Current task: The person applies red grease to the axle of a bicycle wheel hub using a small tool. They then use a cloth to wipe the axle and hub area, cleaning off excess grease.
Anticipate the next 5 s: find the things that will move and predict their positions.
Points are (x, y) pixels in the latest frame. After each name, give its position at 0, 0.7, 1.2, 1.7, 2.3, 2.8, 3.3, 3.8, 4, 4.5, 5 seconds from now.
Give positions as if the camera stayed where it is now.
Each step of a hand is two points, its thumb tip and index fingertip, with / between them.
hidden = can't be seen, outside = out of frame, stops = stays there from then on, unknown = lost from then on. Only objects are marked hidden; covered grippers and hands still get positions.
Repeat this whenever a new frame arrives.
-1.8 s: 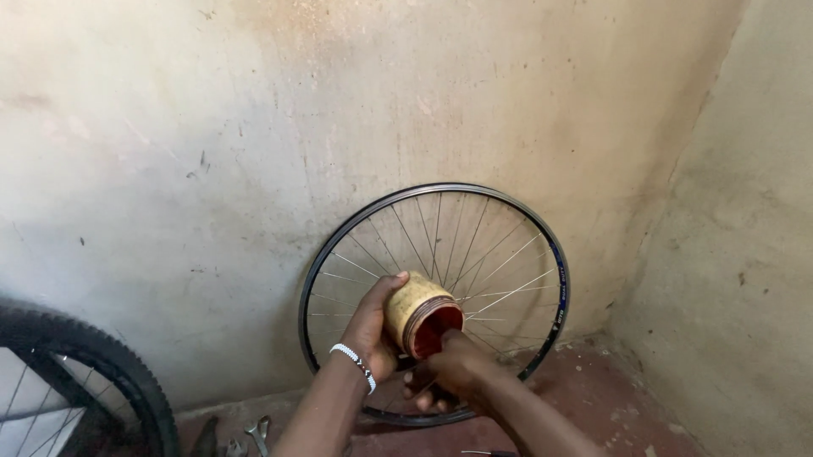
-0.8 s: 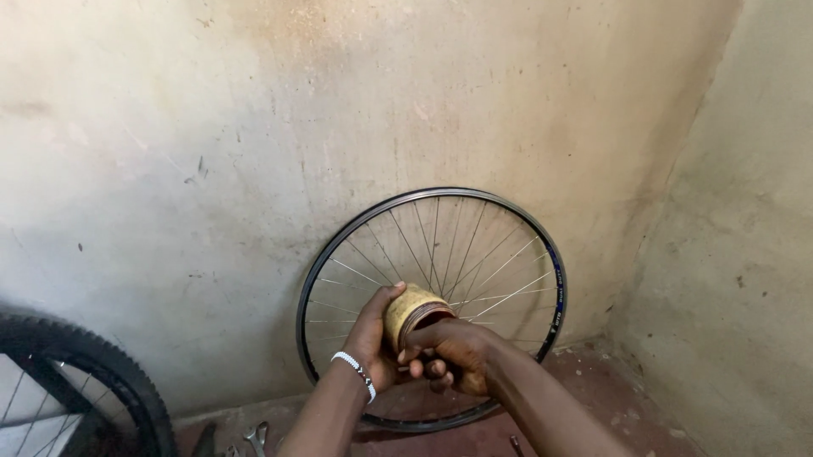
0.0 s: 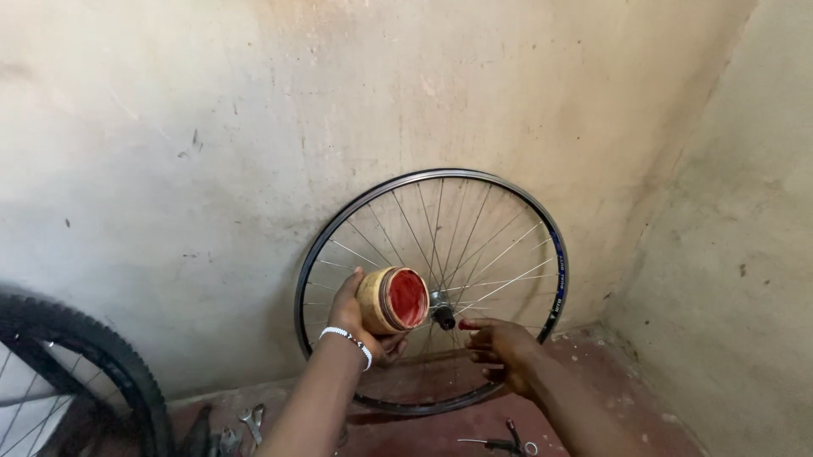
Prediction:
left hand: (357, 268)/(389, 293) (362, 262)/(389, 289) (363, 258)/(389, 286) (363, 257)/(393, 284) (363, 257)/(391, 283) (363, 258)/(394, 286) (355, 260)/(388, 285) (349, 257)/(371, 271) (349, 256)/(372, 276) (353, 255)/(379, 286) (360, 263)/(380, 290)
right hand: (480, 336)/(461, 323) (452, 342)/(448, 321) (428, 363)/(443, 324) (437, 326)/(434, 319) (450, 342)/(447, 338) (444, 327)/(445, 324) (437, 320)/(428, 295) (420, 375)/(396, 328) (418, 367)/(403, 313) (395, 367)/(407, 306) (420, 383)/(405, 313)

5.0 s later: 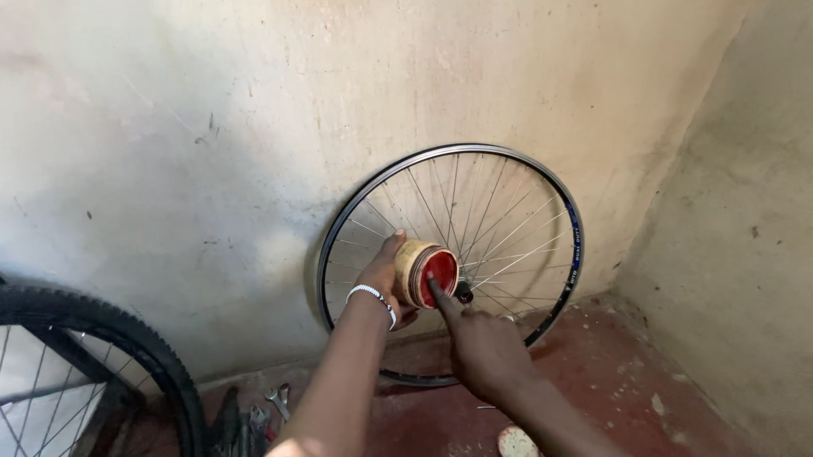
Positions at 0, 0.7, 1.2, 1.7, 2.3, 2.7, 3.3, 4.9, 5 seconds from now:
yellowish jar of red grease: (426, 273) (424, 273) (435, 270) (435, 271) (433, 273) (426, 266) (424, 275) (608, 456) (608, 456)
left hand: (398, 232)/(415, 258) (402, 232)/(401, 257) (407, 226)/(435, 254) (403, 229)/(433, 260) (403, 231)/(428, 264) (392, 226)/(421, 250) (390, 234)/(419, 261) (444, 451)/(438, 451) (443, 435)/(435, 443)
right hand: (461, 342)/(443, 277) (467, 374)/(440, 313) (457, 321)/(437, 285) (456, 324)/(446, 274) (456, 345)/(454, 271) (466, 371)/(453, 297) (477, 324)/(497, 259) unknown

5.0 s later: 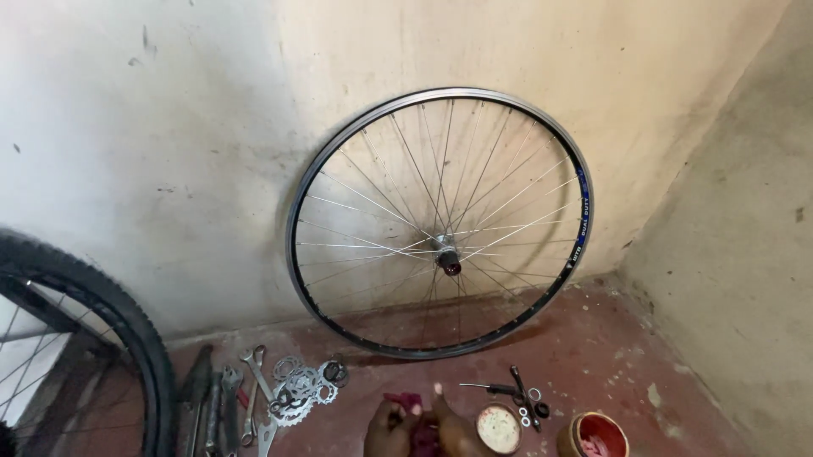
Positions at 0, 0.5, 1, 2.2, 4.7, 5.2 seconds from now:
maroon cloth: (417, 424) (379, 444) (384, 414) (390, 448) hidden (393, 424)
dark metal hub axle: (525, 396) (525, 396) (525, 396) (525, 396) (534, 393) (465, 328)
left hand: (411, 410)/(401, 418) (341, 413)/(352, 438) (379, 368)/(381, 375) (370, 387)/(379, 403) unknown
right hand: (439, 390)/(416, 420) (397, 409)/(366, 434) (391, 439)/(387, 402) (402, 446)/(393, 440) (531, 385)/(525, 386) (471, 331)/(458, 298)

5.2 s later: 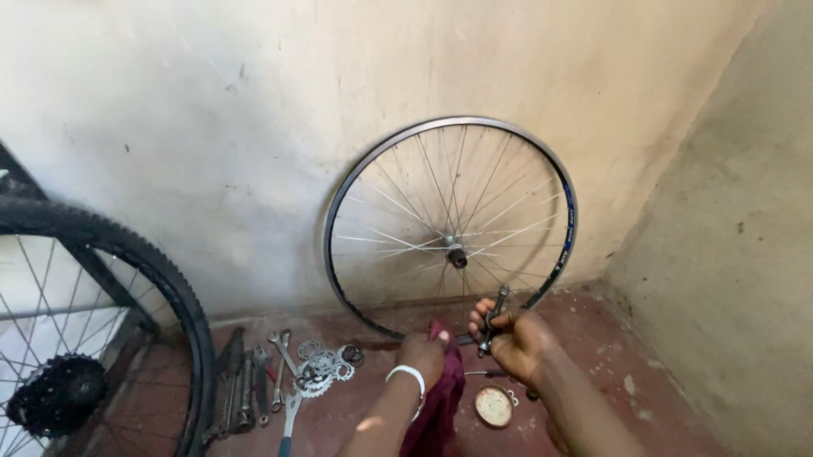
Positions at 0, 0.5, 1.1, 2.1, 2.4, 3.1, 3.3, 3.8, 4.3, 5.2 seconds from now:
maroon cloth: (440, 394) (475, 344) (476, 330) (456, 312) (482, 318) (473, 311) (478, 308) (473, 314) (464, 315) (468, 319)
dark metal hub axle: (493, 320) (495, 278) (497, 282) (457, 266) (462, 268) (476, 262) (474, 265) (469, 274) (459, 277) (458, 279)
left hand: (443, 338)/(441, 347) (475, 310)/(477, 297) (480, 282)/(487, 280) (435, 261)/(441, 254) (456, 272)/(456, 260) (453, 275)/(445, 263) (456, 271)/(463, 259) (466, 278)/(469, 276) (468, 271)/(454, 258) (477, 261)/(468, 259)
right hand: (497, 322)/(487, 303) (490, 246)/(479, 256) (506, 253)/(498, 257) (472, 264)/(475, 256) (472, 272)/(465, 270) (479, 265)/(479, 266) (470, 261)/(475, 271) (496, 283)/(482, 288) (494, 301)/(479, 289) (489, 261)/(489, 260)

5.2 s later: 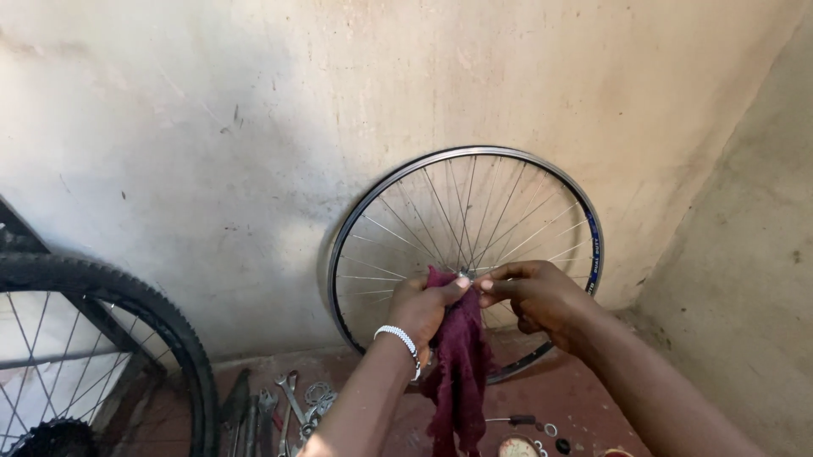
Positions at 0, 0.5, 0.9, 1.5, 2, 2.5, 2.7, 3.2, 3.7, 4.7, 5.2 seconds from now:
maroon cloth: (460, 355) (456, 360) (465, 367) (446, 357) (440, 348) (408, 373) (411, 370) (433, 370) (420, 371) (436, 337) (438, 325)
dark metal hub axle: (450, 305) (453, 309) (464, 320) (484, 300) (489, 283) (497, 274) (494, 279) (475, 274) (468, 269) (453, 269) (446, 281)
left hand: (469, 286)/(460, 282) (462, 289)/(452, 292) (473, 308)/(463, 310) (457, 286)/(453, 291) (446, 276)/(445, 290) (458, 303)/(453, 267) (455, 285)/(455, 267) (439, 261)/(447, 288) (430, 257)/(441, 287) (417, 272)/(428, 251) (421, 266)/(411, 253)
right hand: (482, 288)/(484, 285) (485, 274)/(483, 289) (480, 288)/(487, 295) (524, 279)/(520, 287) (520, 269)/(522, 286) (533, 260)/(530, 283) (527, 263)/(527, 290) (512, 261)/(511, 265) (504, 242)/(505, 265) (472, 274)/(477, 306) (454, 295)/(445, 286)

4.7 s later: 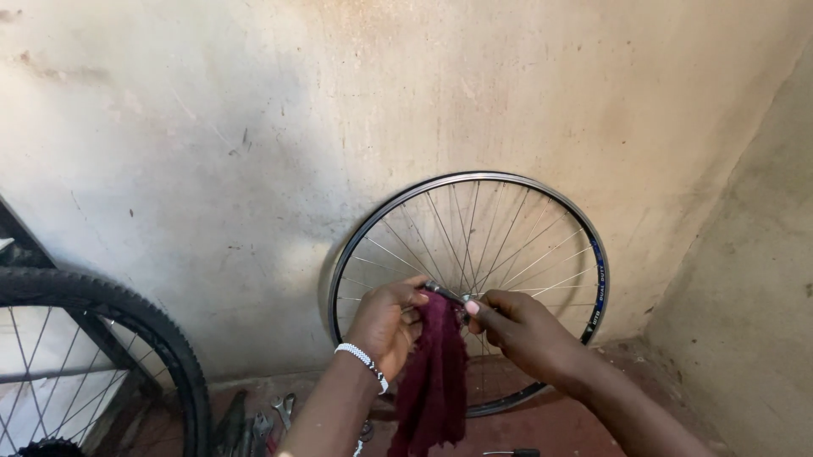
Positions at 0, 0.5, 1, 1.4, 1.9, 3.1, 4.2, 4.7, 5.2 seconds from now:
maroon cloth: (434, 368) (437, 355) (419, 354) (428, 354) (425, 361) (415, 364) (417, 371) (417, 375) (407, 387)
dark metal hub axle: (453, 298) (447, 310) (432, 311) (434, 310) (442, 304) (406, 347) (421, 341) (439, 310) (456, 297)
left hand: (417, 300)/(429, 278) (422, 294)/(412, 279) (415, 290)/(418, 290) (414, 295)/(417, 283) (418, 294)/(411, 277) (400, 264)/(408, 261) (420, 272)/(435, 279) (415, 272)/(422, 283) (418, 280)/(432, 303)
right hand: (473, 304)/(478, 338) (455, 325)/(446, 315) (450, 312)/(431, 330) (456, 316)/(435, 328) (455, 309)/(445, 329) (438, 365)/(445, 367) (445, 362)/(460, 370) (466, 300)/(459, 330) (492, 285)/(497, 300)

